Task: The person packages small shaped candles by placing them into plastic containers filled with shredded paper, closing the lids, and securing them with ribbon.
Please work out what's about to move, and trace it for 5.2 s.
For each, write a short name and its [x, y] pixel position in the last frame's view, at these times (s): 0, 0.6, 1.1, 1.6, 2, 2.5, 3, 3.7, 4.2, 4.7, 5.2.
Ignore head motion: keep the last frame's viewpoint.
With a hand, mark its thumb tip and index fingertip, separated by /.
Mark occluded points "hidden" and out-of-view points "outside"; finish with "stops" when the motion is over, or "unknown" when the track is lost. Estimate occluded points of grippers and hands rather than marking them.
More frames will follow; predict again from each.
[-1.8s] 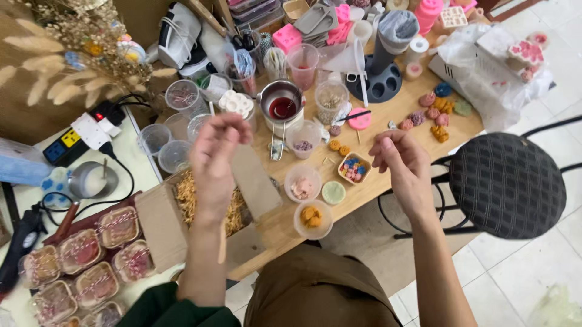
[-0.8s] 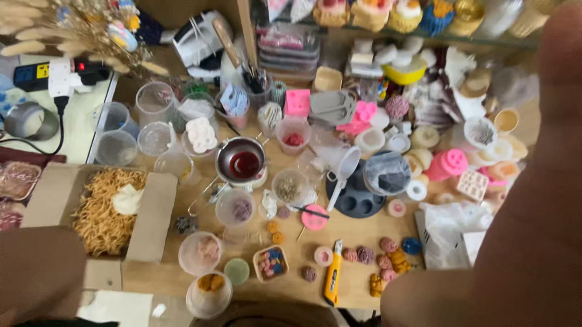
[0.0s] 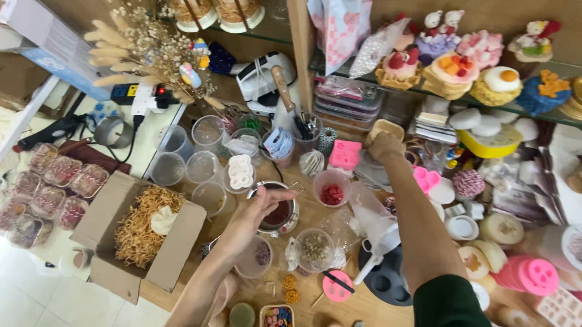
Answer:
tan square plastic container: [386, 133] [385, 126] [118, 225] outside outside outside stops
bunch of shredded brown paper: hidden hidden hidden hidden hidden hidden [136, 215] [148, 243] [107, 215] [104, 217] [118, 240]
left hand: [260, 188]/[292, 198] [251, 199]/[278, 208] [77, 291]/[100, 276] outside outside [27, 238]/[41, 234] [87, 227]/[101, 209] [117, 206]/[125, 203] [113, 232]/[121, 230] [80, 211]/[86, 200] [142, 235]/[150, 235]
right hand: [371, 145]/[379, 140] [396, 134]/[397, 123] [154, 240]/[151, 231] outside [39, 247]/[42, 239] [149, 229]/[150, 212] [138, 221]/[143, 206] [149, 247]/[156, 237] [101, 218]/[101, 209] [109, 218]/[113, 205] [117, 241]/[119, 230]

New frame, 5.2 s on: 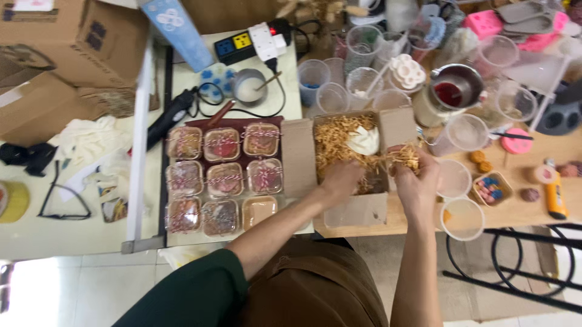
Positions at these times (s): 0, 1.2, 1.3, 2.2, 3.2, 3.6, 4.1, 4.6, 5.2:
bunch of shredded brown paper: [400, 159] [376, 150] [380, 149] [380, 138] [335, 165] [337, 160] [326, 159] [313, 172] [274, 211]
left hand: [354, 176]/[359, 175] [360, 174]/[357, 141] [352, 168]/[356, 157] [366, 163]/[368, 149] [323, 138]/[350, 137] [322, 142]/[343, 132] [312, 140]/[327, 140] [303, 137]/[333, 138] [277, 214]/[273, 207]
right hand: [399, 160]/[393, 150] [394, 143]/[403, 131] [389, 144]/[395, 130] [385, 130]/[384, 117] [337, 163]/[329, 137] [338, 145]/[349, 109] [338, 148]/[336, 115] [314, 168]/[311, 123] [295, 202]/[300, 168]

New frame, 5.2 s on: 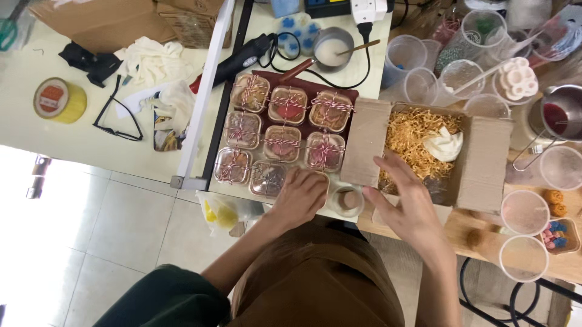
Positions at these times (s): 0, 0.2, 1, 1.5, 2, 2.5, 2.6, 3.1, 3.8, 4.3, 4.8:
bunch of shredded brown paper: [314, 186] [317, 191] [296, 199] [293, 193] [302, 190] [310, 186] stops
orange bear-shaped candle: outside outside outside outside outside outside outside outside outside [437, 231] [316, 203]
left hand: [324, 193]/[321, 185] [306, 194]/[312, 190] [282, 190]/[292, 185] [277, 197]/[285, 189] [315, 199]/[320, 189] [545, 258]/[547, 252] outside outside outside [432, 238]/[429, 230] [292, 219]/[294, 209]
right hand: [361, 191]/[375, 157] [365, 192]/[368, 170] [304, 208]/[307, 204] [279, 214]/[292, 198] [360, 220]/[363, 212] outside outside outside outside [445, 256]/[501, 228] [308, 222]/[323, 192]

